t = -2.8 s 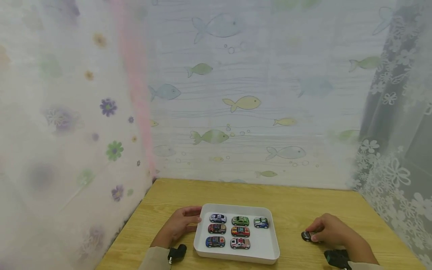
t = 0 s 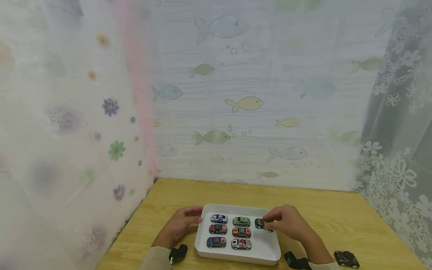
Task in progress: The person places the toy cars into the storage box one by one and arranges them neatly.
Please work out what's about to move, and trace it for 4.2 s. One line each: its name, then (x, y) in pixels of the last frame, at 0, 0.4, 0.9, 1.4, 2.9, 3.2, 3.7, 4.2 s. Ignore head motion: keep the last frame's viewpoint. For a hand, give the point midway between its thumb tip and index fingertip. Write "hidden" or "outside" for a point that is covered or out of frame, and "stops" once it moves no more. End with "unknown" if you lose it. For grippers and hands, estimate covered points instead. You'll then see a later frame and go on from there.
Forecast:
dark green toy car: (262, 224) (261, 231) (262, 235) stops
right hand: (261, 224) (260, 230) (260, 233) (261, 235) (302, 226) (315, 228) (330, 239) (335, 247)

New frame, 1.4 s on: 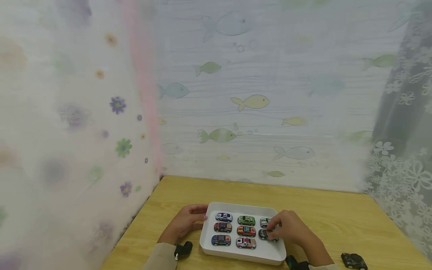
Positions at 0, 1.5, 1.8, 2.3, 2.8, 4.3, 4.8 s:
black toy car: (354, 261) (354, 261) (354, 261) (354, 261) (354, 261) (345, 248) (329, 236)
right hand: (266, 235) (309, 227) (322, 230) (337, 241) (343, 250) (339, 247) (325, 233)

